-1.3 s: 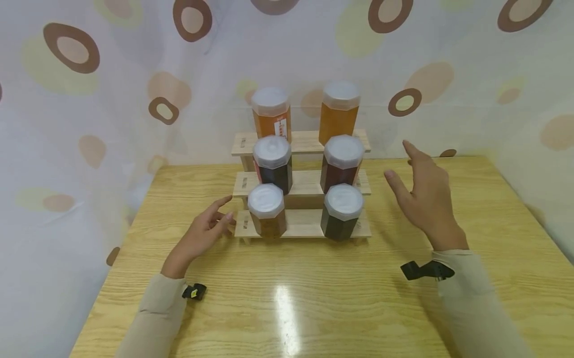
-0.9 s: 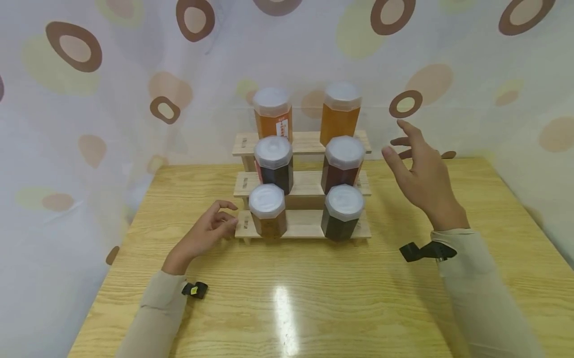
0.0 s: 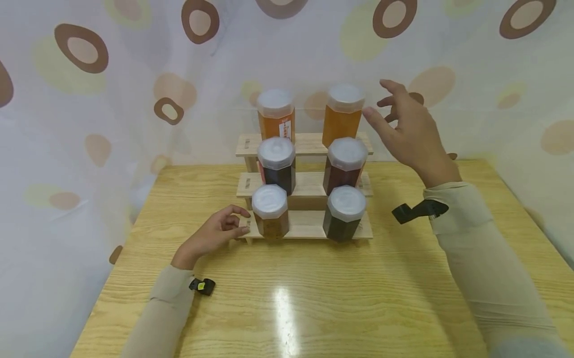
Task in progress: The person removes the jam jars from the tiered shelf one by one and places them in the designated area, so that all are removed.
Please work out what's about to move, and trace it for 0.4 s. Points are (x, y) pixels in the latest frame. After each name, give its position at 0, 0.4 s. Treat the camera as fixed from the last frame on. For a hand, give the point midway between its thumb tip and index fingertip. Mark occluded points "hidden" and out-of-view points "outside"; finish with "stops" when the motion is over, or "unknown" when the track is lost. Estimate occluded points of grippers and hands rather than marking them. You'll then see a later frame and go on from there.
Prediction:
right hand: (376, 98) (364, 92)

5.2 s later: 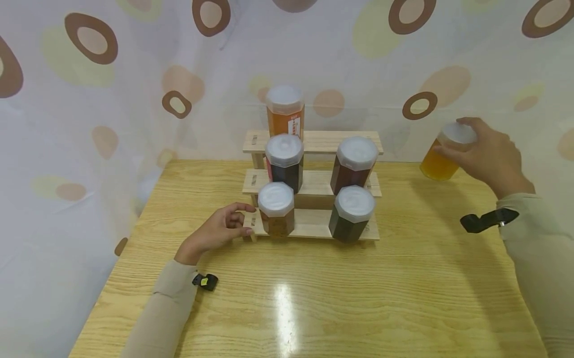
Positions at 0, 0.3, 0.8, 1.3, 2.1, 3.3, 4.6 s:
amber jam jar with white lid: (447, 152) (444, 159) (441, 170) (438, 173) (436, 175) stops
right hand: (448, 135) (445, 143) (441, 155) (440, 159) (438, 159) (446, 137) (398, 103)

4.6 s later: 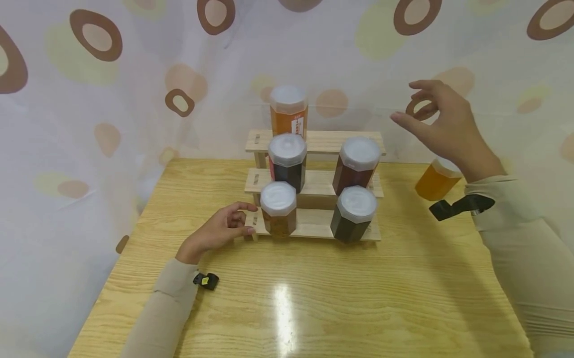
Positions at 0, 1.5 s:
right hand: (402, 103) (324, 93)

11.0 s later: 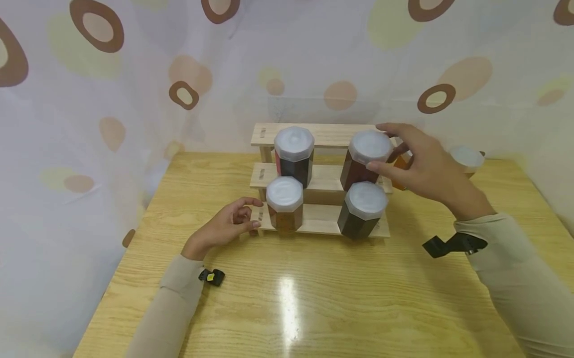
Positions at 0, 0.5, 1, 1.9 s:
dark red jam jar with white lid: (366, 160) (365, 160) (366, 160) (395, 146)
right hand: (376, 150) (365, 153) (367, 150) (395, 135)

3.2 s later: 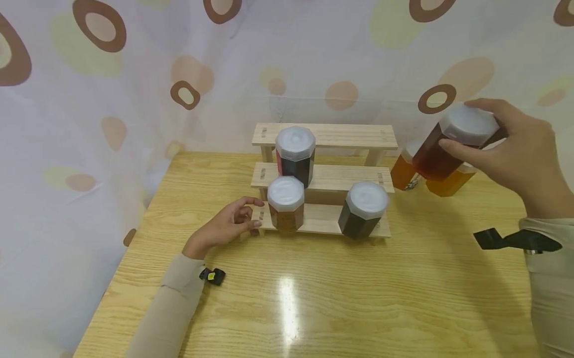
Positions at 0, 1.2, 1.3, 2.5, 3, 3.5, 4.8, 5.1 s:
dark red jam jar with white lid: (454, 144) (473, 182) (472, 185) (466, 197) (468, 196) (468, 197) (463, 201) (463, 201)
right hand: (456, 130) (476, 170) (474, 172) (469, 184) (471, 183) (472, 183) (471, 152) (453, 144)

